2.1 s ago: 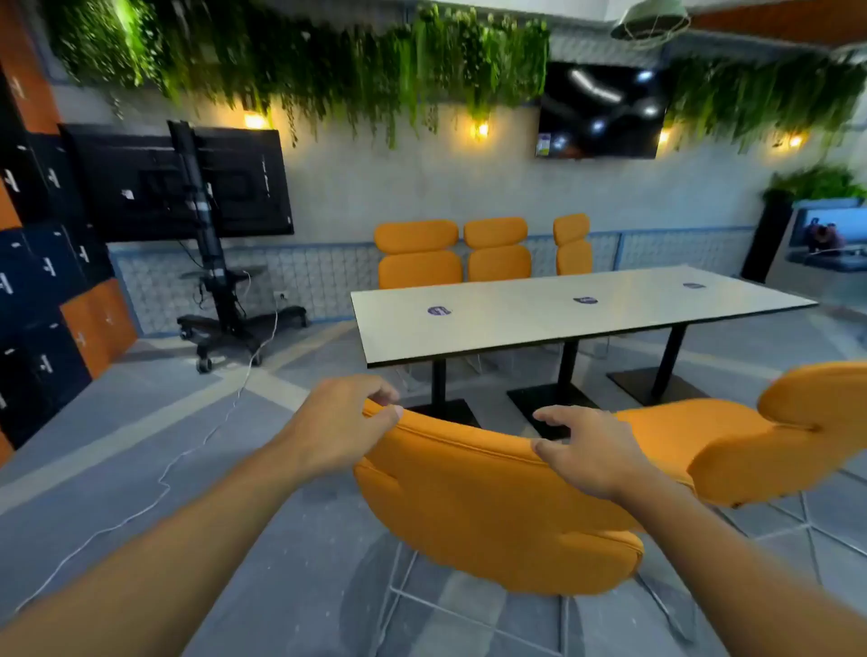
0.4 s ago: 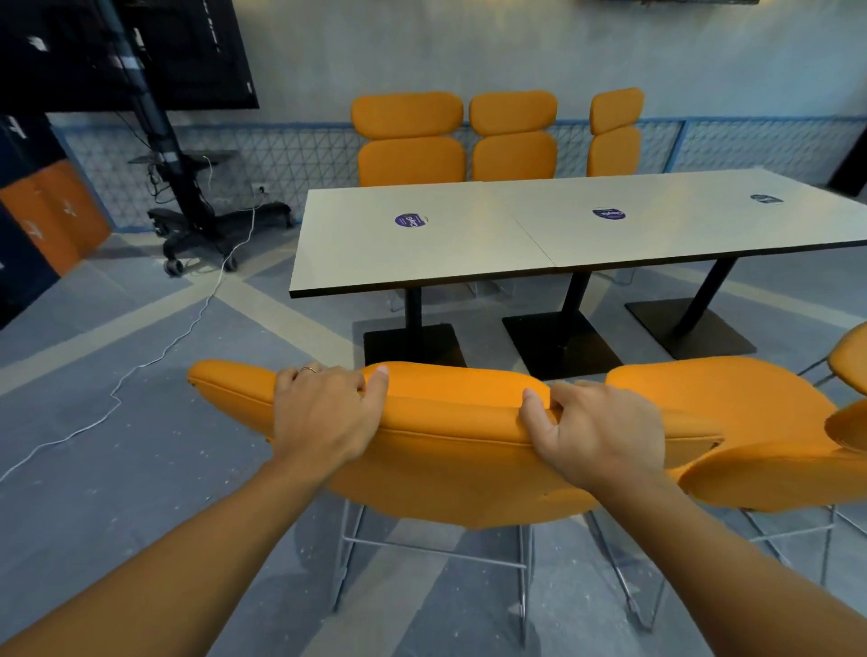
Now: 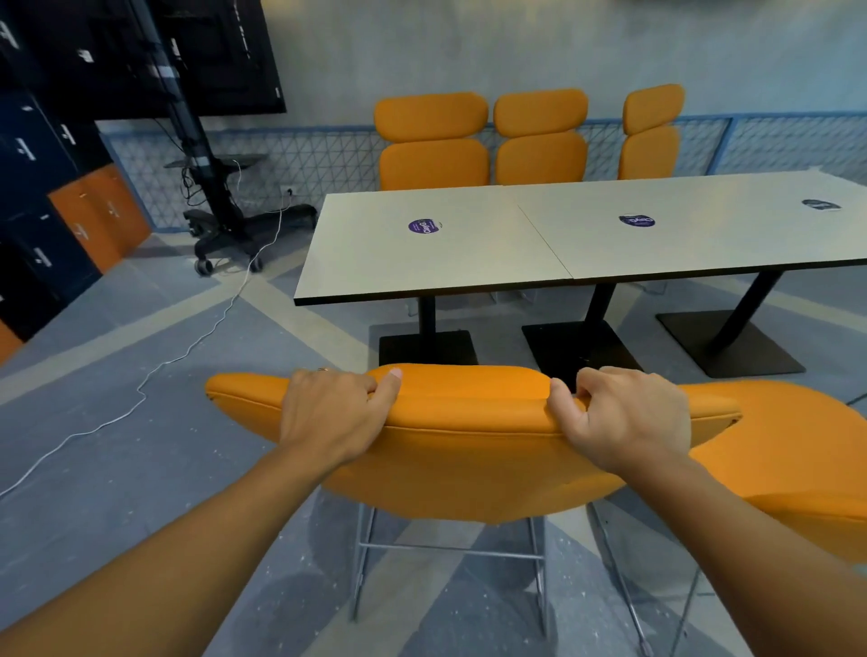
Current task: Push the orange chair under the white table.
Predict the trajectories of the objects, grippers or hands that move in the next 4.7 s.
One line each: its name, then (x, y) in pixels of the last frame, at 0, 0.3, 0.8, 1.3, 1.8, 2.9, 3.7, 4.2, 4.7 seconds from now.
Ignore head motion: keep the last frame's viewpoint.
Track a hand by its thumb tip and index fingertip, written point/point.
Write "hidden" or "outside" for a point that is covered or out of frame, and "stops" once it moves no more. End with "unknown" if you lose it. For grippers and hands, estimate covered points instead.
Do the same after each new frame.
orange padded chair: (467, 454) (469, 433) (456, 441) (461, 441) (450, 392) (454, 348) (452, 364) stops
left hand: (396, 371)/(357, 420) (372, 339)/(343, 388) (365, 354)/(346, 406) (371, 347)/(357, 396) (361, 278)/(355, 317) (398, 214)/(390, 250) (334, 224)/(338, 232) (231, 201)/(236, 203) (229, 185)/(233, 186)
right hand: (554, 379)/(593, 419) (563, 346)/(596, 382) (494, 355)/(539, 397) (513, 346)/(545, 387) (471, 281)/(498, 316) (480, 215)/(496, 242) (387, 220)/(395, 232) (277, 208)/(288, 211) (263, 195)/(272, 198)

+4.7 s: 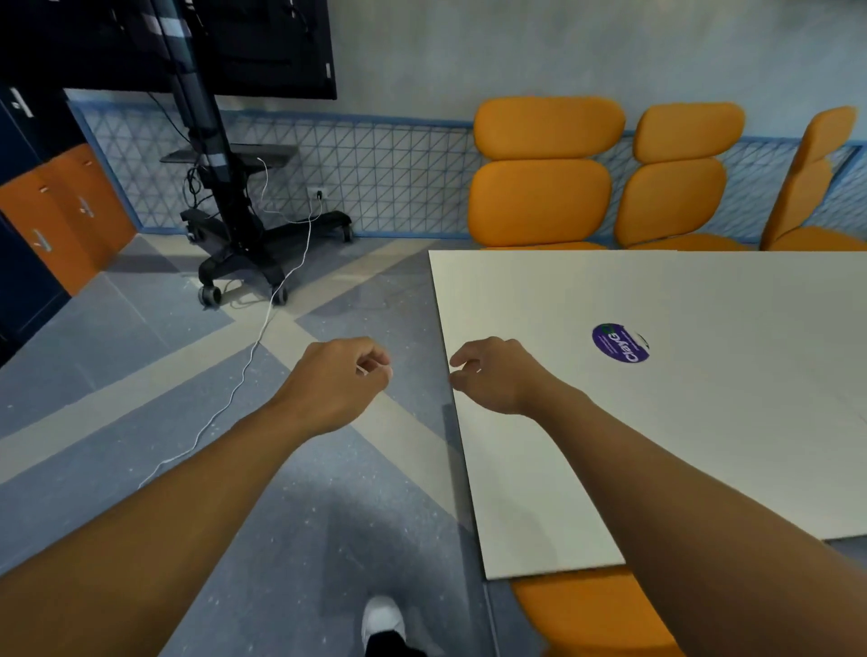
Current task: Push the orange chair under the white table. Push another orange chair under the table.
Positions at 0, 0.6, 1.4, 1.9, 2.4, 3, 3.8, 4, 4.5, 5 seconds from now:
left hand: (388, 366)/(388, 360) (361, 230)/(363, 231) (367, 151)/(370, 153) (418, 123)/(421, 123) (453, 112)/(454, 113) (500, 93)/(504, 94) (558, 92)/(564, 103) (556, 90)/(560, 106) (541, 103)/(559, 103) (541, 100)/(559, 108)
right hand: (449, 375)/(451, 363) (409, 244)/(414, 238) (390, 159)/(400, 157) (452, 139)/(461, 139) (498, 94)/(516, 98) (519, 84)/(546, 97) (530, 101)/(555, 104) (533, 100)/(554, 104) (528, 101)/(526, 116) (523, 93)/(512, 109)

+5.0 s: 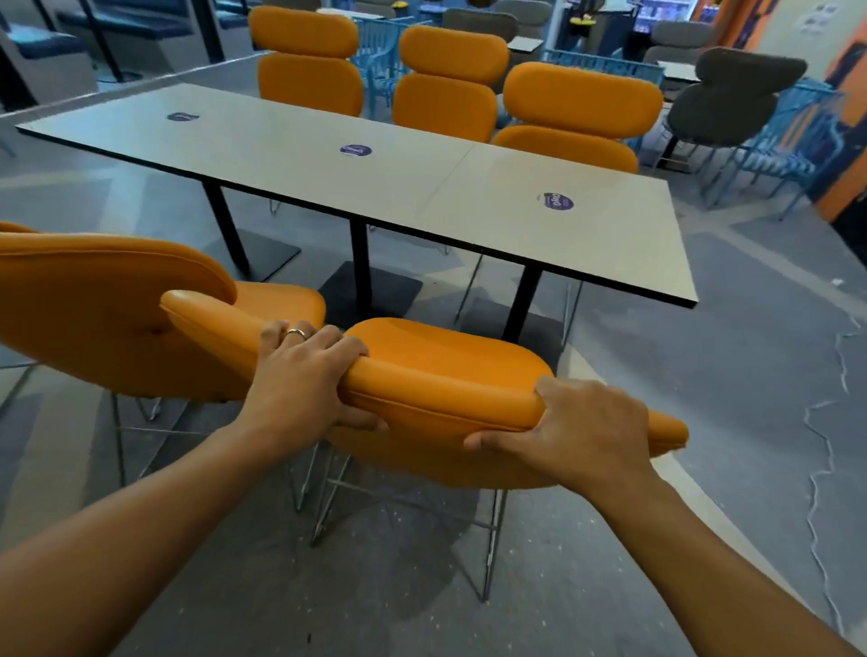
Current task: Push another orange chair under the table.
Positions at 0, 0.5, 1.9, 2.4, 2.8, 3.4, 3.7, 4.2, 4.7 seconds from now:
orange padded chair: (440, 427) (441, 440) (477, 328) (461, 332) (474, 324) (511, 304) (528, 293) (531, 289) (502, 275)
left hand: (390, 419)/(367, 360) (372, 434)/(357, 366) (451, 244)/(433, 216) (428, 260)/(412, 231) (446, 244)/(429, 220) (501, 233)/(480, 206) (529, 227)/(502, 204) (523, 216)/(514, 188) (478, 217)/(472, 198)
right hand: (472, 440)/(535, 418) (449, 483)/(530, 457) (494, 254)/(541, 268) (466, 274)/(521, 286) (486, 254)/(536, 271) (547, 237)/(587, 249) (576, 230)/(611, 238) (577, 224)/(613, 237) (533, 216)/(543, 202)

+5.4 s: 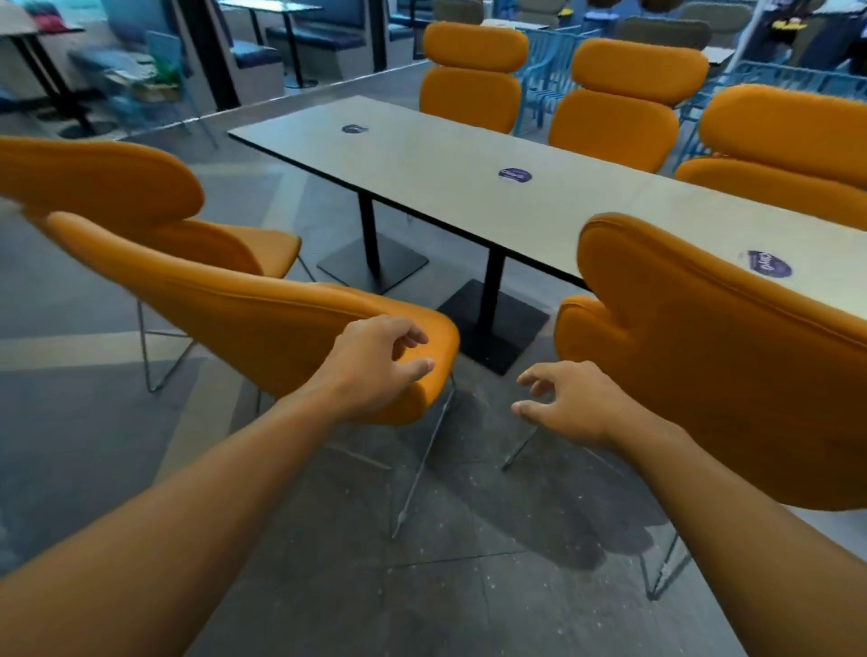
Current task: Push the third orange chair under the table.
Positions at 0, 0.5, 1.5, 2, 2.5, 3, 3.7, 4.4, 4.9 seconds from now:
orange padded chair: (278, 325) (278, 325) (315, 361) (319, 387) (348, 376) (371, 336) (396, 288) (377, 277) (372, 271)
left hand: (436, 360)/(428, 336) (208, 346)/(198, 293) (216, 328)/(213, 289) (188, 363)/(207, 314) (252, 346)/(254, 295) (331, 297)/(324, 255) (376, 239)/(371, 209) (326, 225)/(334, 189) (325, 221)/(314, 200)
right hand: (511, 403)/(516, 374) (317, 325)/(343, 283) (275, 336)/(315, 336) (246, 383)/(286, 386) (297, 358)/(348, 341) (330, 270)/(398, 283) (380, 214)/(433, 235) (370, 190)/(400, 225) (396, 199)/(413, 234)

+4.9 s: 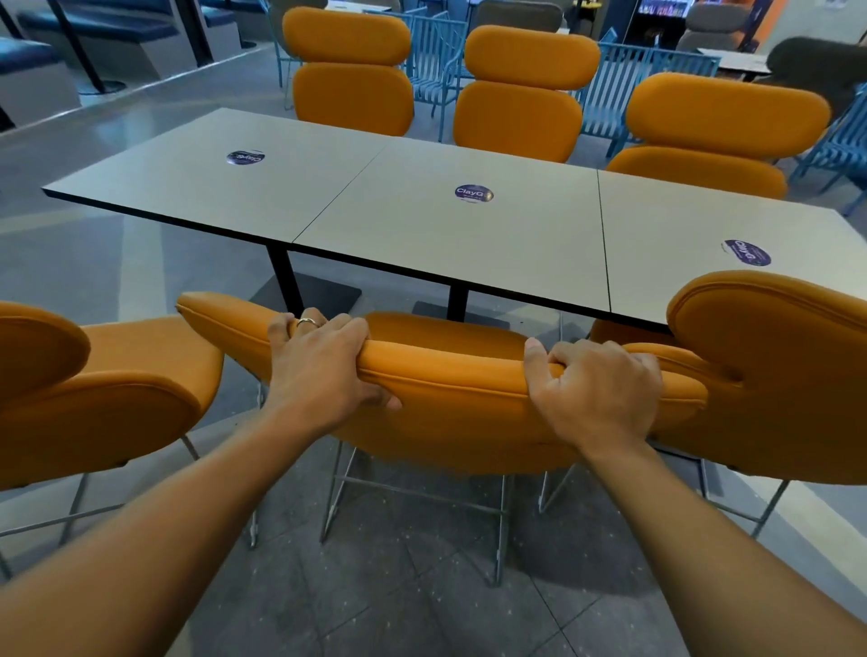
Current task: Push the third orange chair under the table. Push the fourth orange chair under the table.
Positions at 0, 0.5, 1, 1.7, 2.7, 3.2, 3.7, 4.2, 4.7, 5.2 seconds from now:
orange padded chair: (440, 406) (455, 387) (431, 361) (447, 342) (449, 330) (409, 317) stops
orange padded chair: (81, 400) (81, 400) (81, 400) (81, 400) (81, 400) (81, 400) (81, 400) (42, 411) (60, 430) (84, 418)
left hand: (409, 390)/(370, 354) (427, 355)/(389, 327) (378, 306)/(348, 277) (393, 278)/(366, 249) (379, 262)/(369, 220) (273, 292)/(266, 272) outside outside outside outside
right hand: (538, 337)/(550, 372) (552, 297)/(559, 336) (494, 264)/(504, 300) (503, 242)/(511, 276) (493, 235)/(493, 253) (334, 259)/(337, 279) (134, 367)/(152, 369) outside outside outside

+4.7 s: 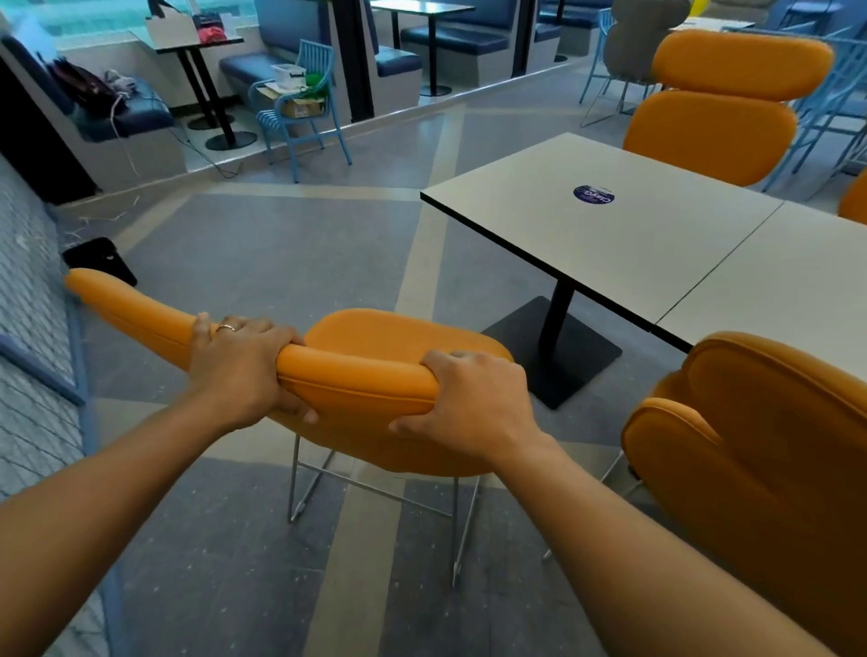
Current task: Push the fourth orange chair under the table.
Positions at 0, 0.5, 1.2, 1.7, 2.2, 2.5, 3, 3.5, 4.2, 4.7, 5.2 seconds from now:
orange padded chair: (366, 404) (362, 410) (311, 499) (337, 425) (351, 361) (361, 322) (385, 259) (406, 228) (430, 217) (418, 218) (396, 190)
left hand: (323, 415)/(304, 353) (351, 410)/(320, 357) (297, 497)/(290, 421) (392, 445)/(370, 379) (380, 367)/(369, 313) (388, 324)/(383, 278) (410, 261)/(409, 227) (421, 232)/(421, 201) (444, 217)/(443, 188) (421, 214)/(435, 171) (389, 143)/(398, 143)
right hand: (385, 416)/(424, 373) (409, 409)/(450, 376) (372, 528)/(433, 494) (465, 472)/(501, 430) (432, 384)/(472, 362) (432, 339)/(472, 318) (441, 269)/(477, 265) (447, 235)/(486, 233) (473, 227)/(506, 221) (459, 226)/(494, 218) (403, 155)/(437, 166)

